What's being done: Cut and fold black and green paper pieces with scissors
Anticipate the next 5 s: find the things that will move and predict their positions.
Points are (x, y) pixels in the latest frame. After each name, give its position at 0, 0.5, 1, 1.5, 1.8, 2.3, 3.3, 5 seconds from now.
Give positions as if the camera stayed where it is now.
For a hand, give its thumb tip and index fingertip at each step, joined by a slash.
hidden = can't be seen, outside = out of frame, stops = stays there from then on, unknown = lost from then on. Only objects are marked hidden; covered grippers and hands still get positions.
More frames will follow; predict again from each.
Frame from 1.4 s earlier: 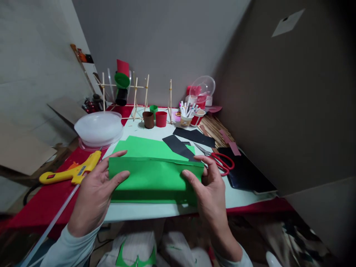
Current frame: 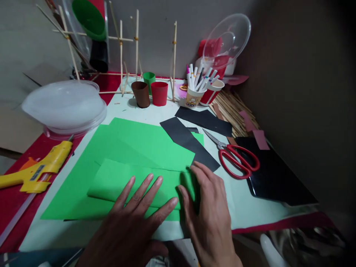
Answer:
folded green paper: (144, 186) (144, 187) (143, 187) (139, 189) (144, 189) (98, 207) (87, 190) (109, 164)
left hand: (165, 245)/(177, 202) (160, 245)/(171, 199) (113, 224)/(118, 181) (126, 218)/(132, 186) (138, 213)/(154, 194) (10, 217)/outside (71, 148)/(90, 141) (124, 185)/(113, 207)
right hand: (186, 191)/(188, 171) (167, 233)/(168, 200) (157, 249)/(170, 202) (185, 223)/(176, 206) (182, 212)/(177, 212) (185, 205)/(168, 189) outside/(126, 232) (137, 188)/(152, 208)

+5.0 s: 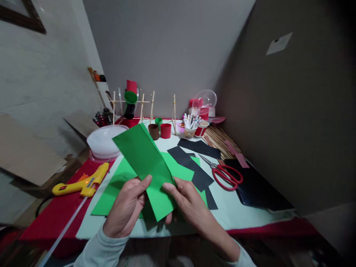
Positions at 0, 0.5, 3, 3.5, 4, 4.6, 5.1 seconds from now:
folded green paper: (147, 168) (153, 150) hidden (160, 169) (151, 158) (148, 156) (143, 167)
left hand: (156, 177)/(149, 191) (136, 137)/(133, 135) unknown
right hand: (161, 182)/(168, 197) (161, 160)/(165, 170) (205, 128)/(194, 132) (182, 147)/(178, 146) (172, 158)/(177, 158) (163, 162)/(166, 166) (158, 172)/(165, 177)

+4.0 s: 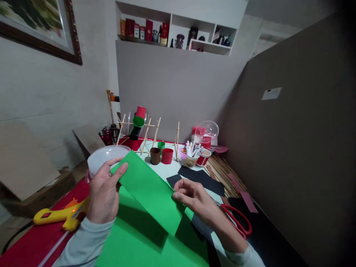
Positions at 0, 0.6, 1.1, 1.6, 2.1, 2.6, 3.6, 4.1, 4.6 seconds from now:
folded green paper: (149, 191) (146, 188) (139, 200) (146, 188) (146, 193) (148, 194) (154, 203) (155, 161) (170, 165)
black paper strip: (176, 182) (176, 182) (176, 182) (176, 182) (188, 194) (185, 192) (190, 166) (160, 208) (164, 205)
left hand: (133, 164)/(127, 159) (140, 166)/(139, 167) (125, 158)/(126, 159) (148, 181)/(143, 175) (147, 186)/(146, 180) (150, 188)/(147, 181) (150, 194)/(143, 190) (162, 199)/(162, 188) (162, 197)/(165, 190)
right hand: (171, 194)/(176, 194) (161, 198)/(164, 201) (154, 209)/(161, 215) (162, 203)/(164, 205) (189, 195)/(190, 190) (187, 198)/(192, 193) (200, 159)/(200, 163) (163, 180)/(167, 181) (166, 178)/(171, 178)

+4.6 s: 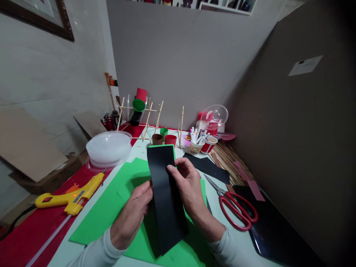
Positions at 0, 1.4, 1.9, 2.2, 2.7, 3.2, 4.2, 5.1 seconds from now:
folded green paper: (174, 152) (169, 192) (144, 163) (121, 156) (120, 157) (122, 160) (99, 164) (140, 171)
black paper strip: (167, 197) (176, 196) (153, 170) (129, 160) (126, 161) (120, 162) (102, 170) (137, 178)
red-handled scissors: (230, 202) (230, 202) (230, 202) (230, 202) (230, 202) (230, 202) (230, 202) (224, 194)
left hand: (164, 185)/(168, 177) (179, 203)/(158, 214) (155, 174)/(145, 191) (147, 169)/(141, 182) (143, 169)/(141, 192) (140, 168)/(133, 190) (140, 168)/(126, 198) (149, 187)/(145, 181)
right hand: (169, 165)/(174, 165) (172, 167)/(179, 161) (183, 158)/(169, 167) (159, 178)/(156, 184) (157, 179)/(157, 194) (156, 179)/(160, 198) (156, 183)/(157, 194) (224, 204)/(220, 201)

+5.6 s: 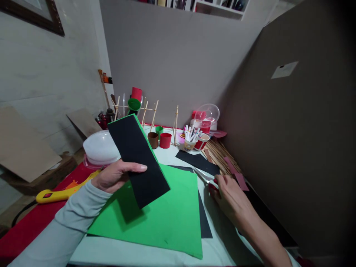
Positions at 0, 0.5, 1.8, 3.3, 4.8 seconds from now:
folded green paper: (140, 158) (127, 147) (126, 147) (131, 149) (141, 159)
black paper strip: (138, 160) (125, 150) (124, 149) (129, 152) (139, 161)
red-handled scissors: (212, 184) (186, 171) (184, 188) stops
left hand: (147, 169)/(150, 164) (137, 155)/(138, 152) (141, 158)/(137, 158) (146, 158)/(141, 157) (152, 163)/(149, 159)
right hand: (221, 188)/(216, 186) (175, 177)/(173, 174) (173, 201)/(173, 188) (175, 187)/(176, 197) (171, 189)/(184, 200)

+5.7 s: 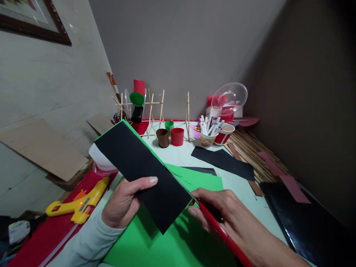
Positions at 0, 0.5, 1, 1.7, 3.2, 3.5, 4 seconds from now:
folded green paper: (145, 171) (149, 176) (151, 182) (156, 188) (165, 195) stops
black paper strip: (142, 175) (147, 180) (149, 185) (154, 191) (163, 199) stops
left hand: (161, 178)/(156, 175) (163, 181)/(161, 166) (164, 185)/(165, 169) (167, 189)/(166, 186) (173, 196)/(176, 191) (175, 197)/(176, 190) (177, 199)/(179, 184)
right hand: (184, 210)/(205, 224) (184, 214)/(195, 218) (196, 214)/(191, 217) (197, 217)/(186, 211) (189, 211)/(187, 211) (193, 211)/(187, 211) (194, 215)/(192, 220)

